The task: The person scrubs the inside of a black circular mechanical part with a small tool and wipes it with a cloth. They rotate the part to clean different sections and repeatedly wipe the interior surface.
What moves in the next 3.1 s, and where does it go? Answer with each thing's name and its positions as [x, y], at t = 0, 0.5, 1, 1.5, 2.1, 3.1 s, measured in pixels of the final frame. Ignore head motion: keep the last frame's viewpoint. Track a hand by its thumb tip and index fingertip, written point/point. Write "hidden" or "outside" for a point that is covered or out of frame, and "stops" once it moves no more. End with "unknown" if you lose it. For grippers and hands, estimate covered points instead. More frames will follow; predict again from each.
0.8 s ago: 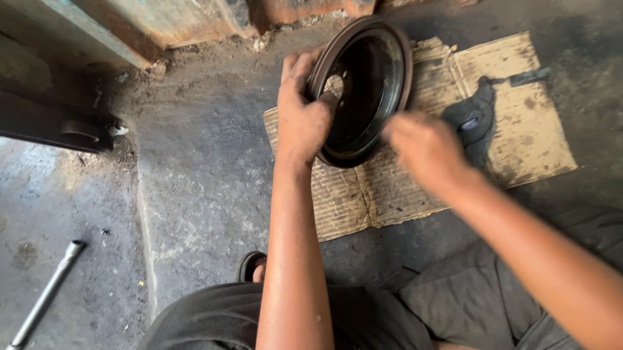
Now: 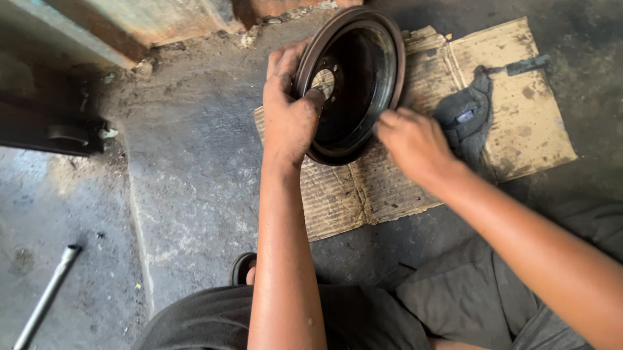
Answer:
small dark abrasive piece: hidden hidden hidden [373, 147] [386, 135] [385, 132]
right hand: [394, 144]/[383, 136] [379, 157]/[370, 148] [376, 155]/[370, 149] [385, 154]/[379, 146] [401, 127]/[389, 125] [406, 138]/[391, 131]

